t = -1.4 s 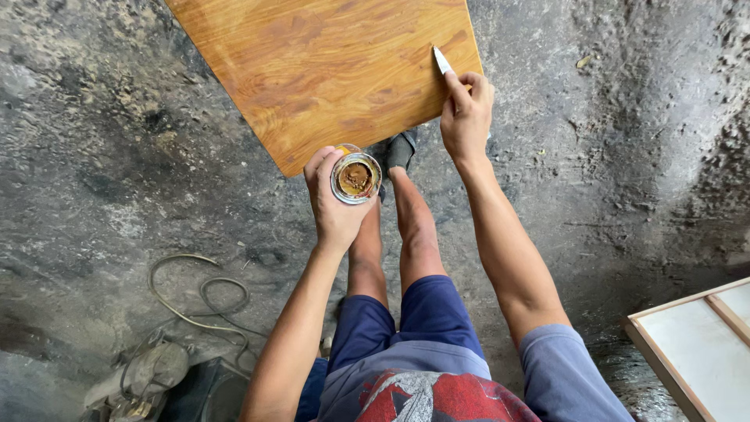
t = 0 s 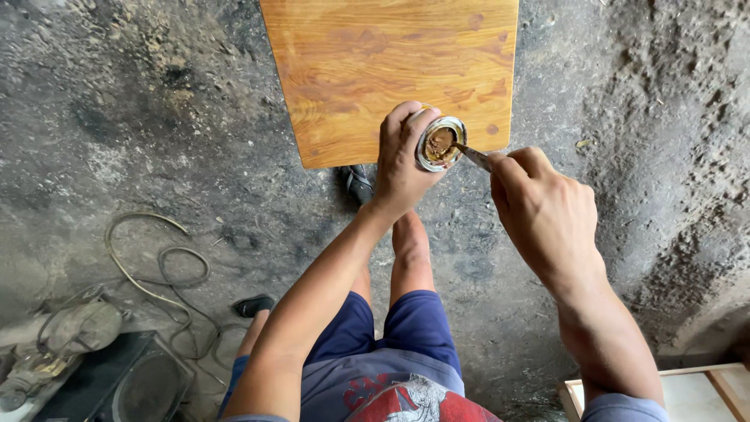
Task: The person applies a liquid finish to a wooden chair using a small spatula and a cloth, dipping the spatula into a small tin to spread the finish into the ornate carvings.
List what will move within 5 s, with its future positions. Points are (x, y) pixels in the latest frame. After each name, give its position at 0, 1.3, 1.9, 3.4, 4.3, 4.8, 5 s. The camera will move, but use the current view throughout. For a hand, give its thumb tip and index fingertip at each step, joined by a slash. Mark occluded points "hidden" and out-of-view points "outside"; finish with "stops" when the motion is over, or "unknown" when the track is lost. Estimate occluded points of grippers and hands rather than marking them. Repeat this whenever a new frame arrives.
small open tin of brown finish: (441, 144) (238, 136) (236, 136) (198, 154) (142, 227) outside outside
small knife-like spatula with dark handle: (483, 161) (366, 33) (348, 34) (358, 128) (281, 118) outside outside
left hand: (452, 158)/(434, 110) (262, 154)/(220, 107) (262, 155)/(217, 103) (229, 173)/(179, 123) (179, 245)/(128, 198) outside outside
right hand: (494, 175)/(494, 162) (372, 71)/(367, 42) (356, 57)/(344, 31) (360, 136)/(362, 127) (280, 124)/(286, 101) (256, 3)/outside outside

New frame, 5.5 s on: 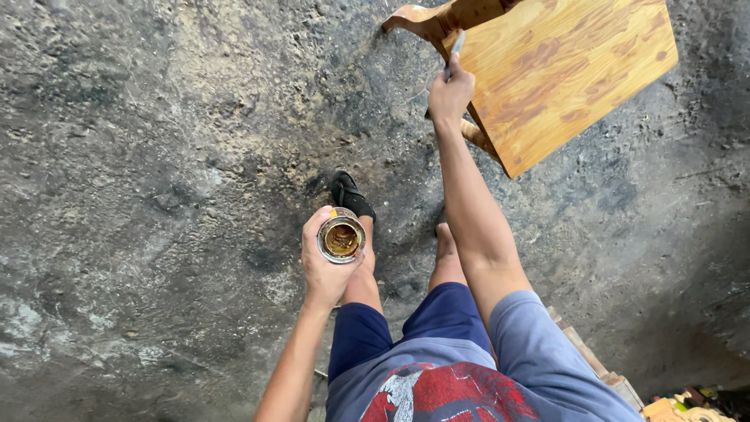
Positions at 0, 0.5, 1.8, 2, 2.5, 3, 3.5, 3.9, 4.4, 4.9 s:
small open tin of brown finish: (341, 238) (347, 229) (334, 281) (412, 223) hidden outside outside outside outside outside
small knife-like spatula with dark handle: (452, 59) (450, 64) (628, 167) outside outside outside outside outside outside outside
left hand: (365, 249)/(325, 212) (372, 242)/(333, 203) (415, 316)/(312, 222) (471, 278)/(421, 136) unknown
right hand: (445, 70)/(456, 51) (438, 86)/(452, 61) (623, 210)/(640, 169) (745, 207)/outside unknown

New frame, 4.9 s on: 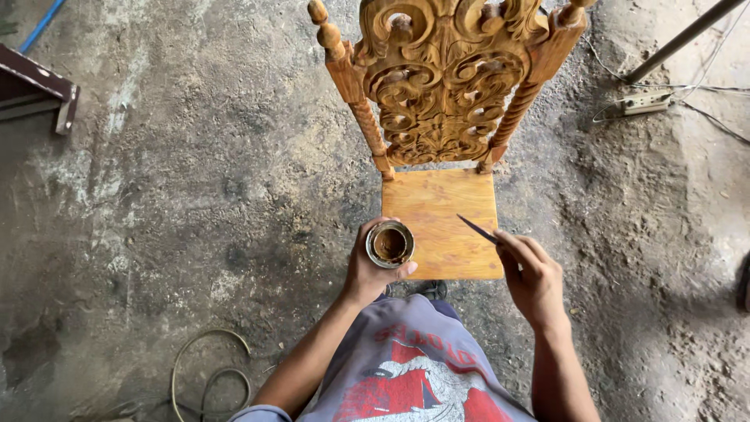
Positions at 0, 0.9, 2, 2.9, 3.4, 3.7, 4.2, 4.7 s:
small open tin of brown finish: (389, 244) (361, 213) (382, 182) (373, 181) stops
small knife-like spatula with dark handle: (486, 234) (378, 215) outside outside outside outside outside outside
left hand: (414, 266)/(387, 221) (377, 234)/(354, 182) (401, 202)/(375, 156) (391, 198)/(367, 154) stops
right hand: (501, 248)/(498, 230) (389, 230)/(387, 218) (509, 1)/outside (498, 4)/outside outside (501, 1)/outside outside outside

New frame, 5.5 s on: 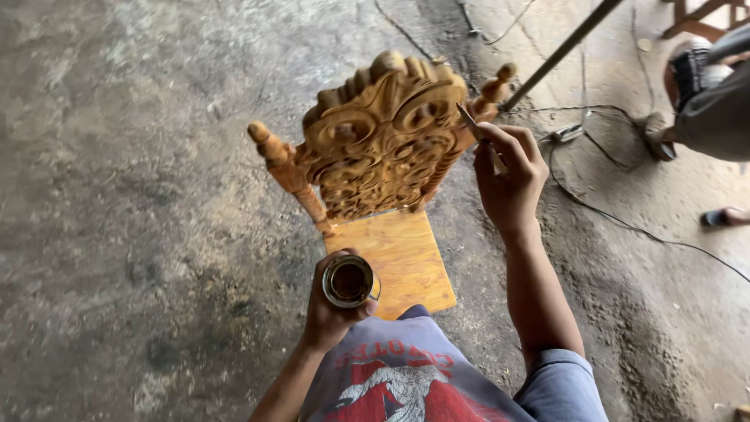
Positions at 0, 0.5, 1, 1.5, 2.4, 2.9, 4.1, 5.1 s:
small open tin of brown finish: (348, 281) (349, 296) (350, 298) (345, 303) (315, 314) (317, 318) (315, 387) (262, 311)
small knife-like spatula with dark handle: (472, 124) (429, 118) (429, 108) (427, 111) (468, 247) (455, 296) (443, 173) (443, 158)
left hand: (374, 306)/(345, 255) (378, 315)/(343, 271) (379, 316)/(343, 275) (375, 321)/(338, 278) (344, 328)/(310, 289) (343, 339)/(315, 293) (344, 397)/(310, 366) (285, 327)/(261, 289)
right hand: (481, 143)/(481, 124) (443, 137)/(436, 119) (440, 127)/(432, 106) (439, 128)/(430, 107) (469, 251)/(471, 237) (456, 305)/(457, 291) (454, 183)/(446, 178) (461, 179)/(442, 162)

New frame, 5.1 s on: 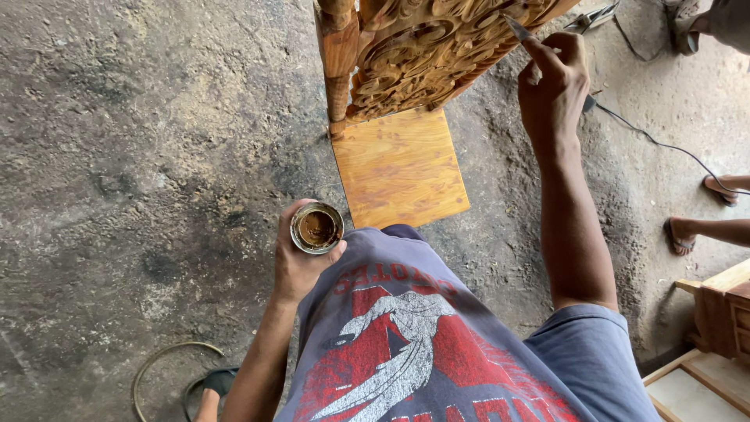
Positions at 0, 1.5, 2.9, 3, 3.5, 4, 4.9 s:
small open tin of brown finish: (316, 227) (446, 285) (395, 260) (411, 258) (448, 237) (378, 185) (341, 171)
small knife-like spatula with dark handle: (523, 34) (520, 231) (451, 265) (458, 267) (472, 236) (411, 156) (364, 136)
left hand: (345, 243)/(311, 203) (471, 300)/(437, 260) (410, 274)/(381, 240) (425, 270)/(396, 237) (459, 243)/(430, 222) (391, 191)/(363, 170) (357, 174)/(331, 162)
right hand: (539, 63)/(523, 39) (524, 240)/(524, 226) (476, 276)/(465, 262) (481, 273)/(467, 264) (492, 238)/(479, 230) (420, 158)/(417, 154) (371, 135)/(367, 135)

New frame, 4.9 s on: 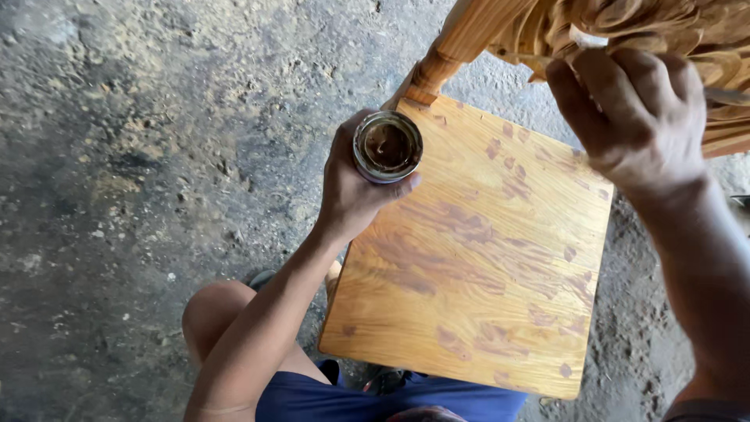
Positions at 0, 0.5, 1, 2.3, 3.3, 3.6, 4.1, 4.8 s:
small open tin of brown finish: (387, 147) (393, 162) (400, 165) (398, 170) (406, 170) (413, 173) (420, 183) (410, 173)
small knife-like spatula with dark handle: (541, 60) (512, 48) (515, 56) (509, 40) (485, 137) (477, 167) (451, 183) (533, 55)
left hand: (420, 176)/(377, 114) (421, 191)/(381, 126) (428, 196)/(392, 130) (424, 202)/(389, 134) (429, 202)/(396, 136) (431, 203)/(403, 138) (435, 211)/(412, 145) (431, 207)/(398, 136)
right hand: (563, 70)/(560, 57) (534, 65)/(535, 44) (541, 64)/(545, 52) (538, 47)/(541, 41) (561, 48)/(558, 32) (511, 175)/(506, 167) (478, 195)/(477, 182) (552, 66)/(561, 54)

